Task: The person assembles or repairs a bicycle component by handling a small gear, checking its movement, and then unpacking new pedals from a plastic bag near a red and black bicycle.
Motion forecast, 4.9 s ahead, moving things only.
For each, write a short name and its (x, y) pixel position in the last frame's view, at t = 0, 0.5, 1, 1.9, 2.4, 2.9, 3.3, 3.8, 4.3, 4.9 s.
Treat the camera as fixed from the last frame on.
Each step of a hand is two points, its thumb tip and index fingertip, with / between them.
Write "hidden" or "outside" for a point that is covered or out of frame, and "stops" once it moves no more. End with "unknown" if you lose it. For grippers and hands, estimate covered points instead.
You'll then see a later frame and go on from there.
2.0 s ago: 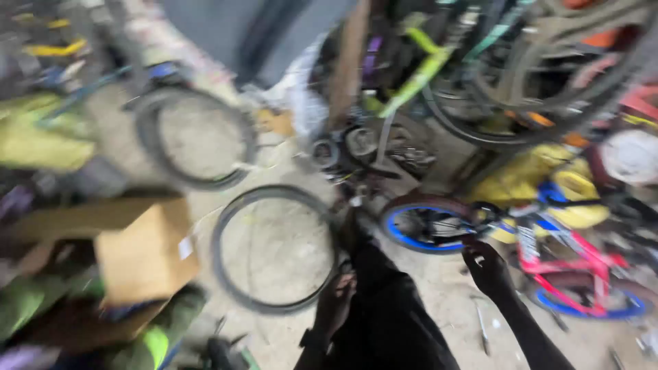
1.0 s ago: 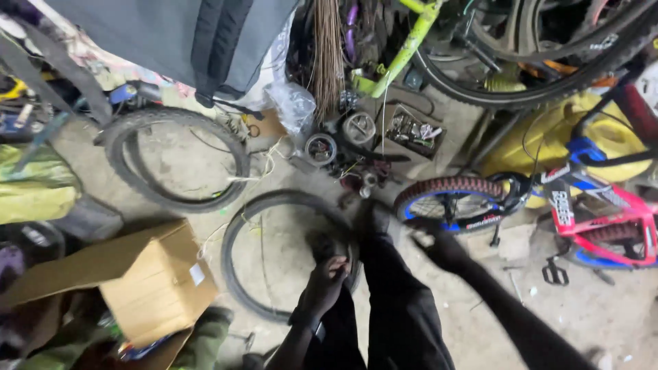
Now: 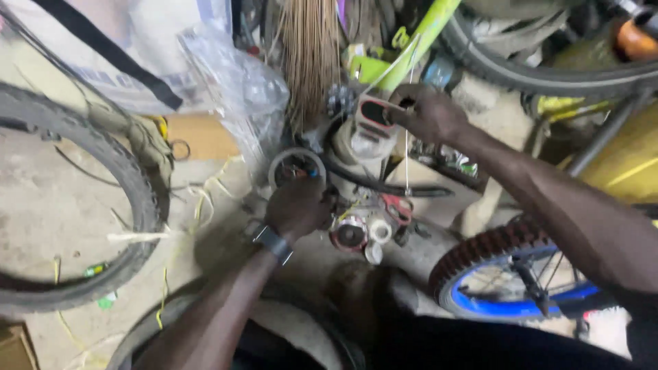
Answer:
red-edged black tyre patch: (376, 113) (379, 113) (358, 146) (352, 153) stops
clear plastic tub of small parts: (296, 170) (296, 170) (300, 180) (300, 195) (295, 196) (291, 197) (287, 199) (302, 201) (294, 210) (288, 206)
left hand: (329, 205)/(322, 204) (285, 174)/(274, 169) (286, 176)/(280, 183) (288, 198)/(283, 183) (334, 191)/(332, 181) (306, 177)/(293, 169) (265, 186)/(255, 166) (291, 201)/(295, 171) (275, 211)/(291, 179) (278, 200)/(284, 179)
right hand: (394, 123)/(395, 120) (395, 116)/(395, 116) (357, 156)/(357, 144) (321, 193)/(309, 190) (309, 204)/(293, 195) (297, 203)/(301, 189) (288, 198)/(298, 191) (303, 204)/(301, 195) (302, 214)/(293, 204) (305, 207)/(302, 202)

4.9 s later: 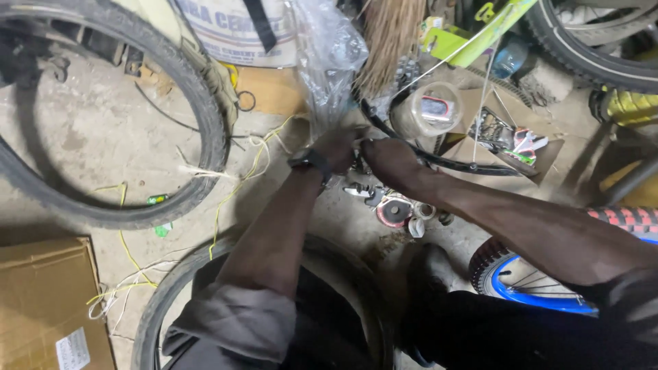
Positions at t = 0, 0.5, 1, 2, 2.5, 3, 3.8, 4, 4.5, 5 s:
clear plastic tub of small parts: (358, 156) (363, 163) (360, 152) (368, 149) (373, 149) (375, 151) (369, 145) (371, 151) stops
left hand: (351, 148)/(359, 129) (354, 158)/(369, 134) (356, 154)/(362, 133) (368, 156)/(366, 128) (360, 151)/(376, 135) (373, 146)/(365, 148) (363, 130)/(361, 115) (363, 118)/(364, 110) (378, 130)/(379, 126) (377, 134)/(378, 121)
right hand: (375, 159)/(371, 155) (368, 158)/(363, 153) (365, 160)/(369, 167) (361, 154)/(351, 153) (367, 171)/(365, 165) (368, 156)/(372, 155) (391, 149)/(382, 148) (406, 137)/(396, 141) (396, 124)/(388, 128) (397, 126)/(391, 126)

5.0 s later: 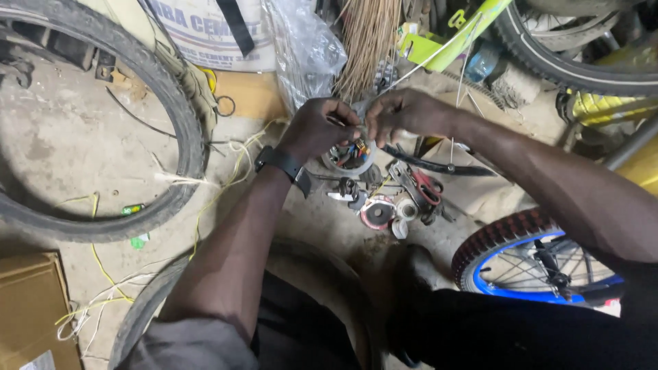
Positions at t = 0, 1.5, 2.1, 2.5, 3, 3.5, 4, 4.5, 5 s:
strip of red and black patches: (501, 142) (501, 142) (501, 142) (501, 142) (504, 148) (486, 115) (519, 121) (494, 120) hidden
left hand: (356, 135)/(356, 122) (340, 130)/(332, 145) (347, 146)/(342, 136) (419, 137)/(411, 138) (438, 148)/(431, 144) (458, 158)/(453, 157) (462, 150)/(454, 146) (460, 156)/(450, 152) (455, 153)/(444, 151)
right hand: (376, 127)/(369, 126) (361, 124)/(360, 115) (459, 146)/(454, 150) (542, 119)/(528, 117) (506, 138)/(490, 130) (492, 105)/(486, 109) (528, 112)/(521, 111) (485, 150)/(471, 141) (497, 114)/(501, 121)

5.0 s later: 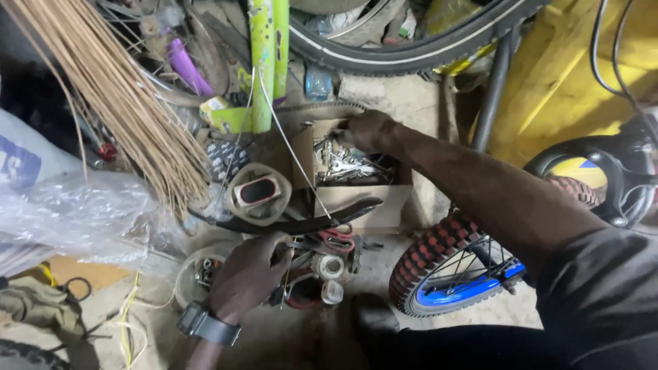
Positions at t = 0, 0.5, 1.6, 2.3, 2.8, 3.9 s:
clear plastic bag of spokes: (87, 216) (87, 216) (87, 216) (87, 216) (87, 216) (99, 240)
left hand: (294, 251)/(291, 243) (287, 242)/(291, 239) (144, 338)/(161, 316) outside/(140, 357) (126, 369)/(147, 339) (106, 272)/(98, 242)
right hand: (346, 141)/(356, 143) (350, 152)/(339, 155) (200, 307)/(193, 296) outside/(145, 360) (181, 335)/(171, 331) (188, 354)/(186, 334)

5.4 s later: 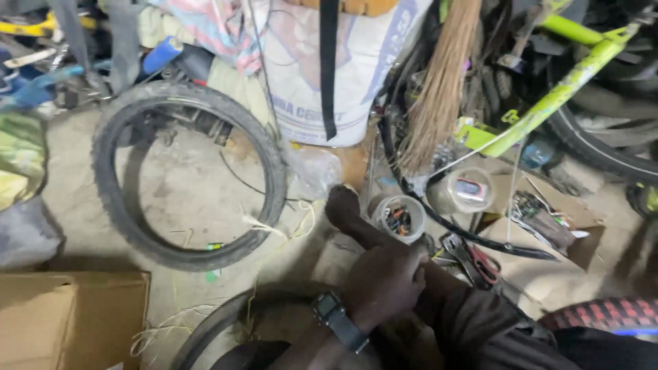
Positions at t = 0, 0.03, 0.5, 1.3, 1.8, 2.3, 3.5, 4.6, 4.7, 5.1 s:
clear plastic bag of spokes: (314, 170) (312, 166) (342, 193) (355, 137) (373, 132) stops
small clear plastic packet: (341, 250) (341, 250) (341, 250) (341, 250) (341, 250) hidden hidden hidden hidden (440, 209)
left hand: (420, 271)/(421, 261) (419, 270)/(420, 263) (436, 271)/(435, 269) (431, 254)/(433, 255) (433, 195)/(426, 204) (393, 202)/(392, 205) (383, 198)/(380, 202) (379, 194)/(379, 184) (385, 196)/(383, 179) (407, 190)/(408, 189)
right hand: (336, 202)/(334, 199) (333, 201)/(335, 192) (367, 208)/(371, 200) (364, 143)/(366, 149) (420, 174)/(415, 165) (408, 229)/(397, 215) (410, 243)/(408, 235) (336, 254)/(341, 248) (352, 227)/(353, 233) (457, 213)/(450, 200)

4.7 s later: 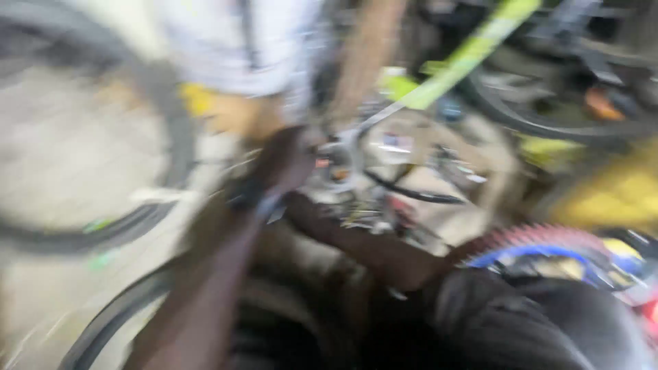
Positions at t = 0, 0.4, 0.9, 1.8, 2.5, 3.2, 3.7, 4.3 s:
round red and black bicycle part: (353, 239) (353, 239) (353, 239) (353, 239) (353, 239) (353, 239) (352, 239) (332, 199)
left hand: (318, 152)/(314, 133) (341, 144)/(341, 144) (342, 141)/(345, 144) (332, 140)/(333, 142) (274, 116)/(280, 118) (331, 145)/(328, 147) (323, 145)/(324, 144) (298, 128)/(300, 128)
right hand: (279, 188)/(281, 194) (388, 167)/(381, 154) (393, 209)/(377, 201) (335, 230)/(338, 225) (311, 154)/(301, 152) (358, 227)/(345, 212) (345, 229)/(337, 219) (324, 182)/(318, 167)

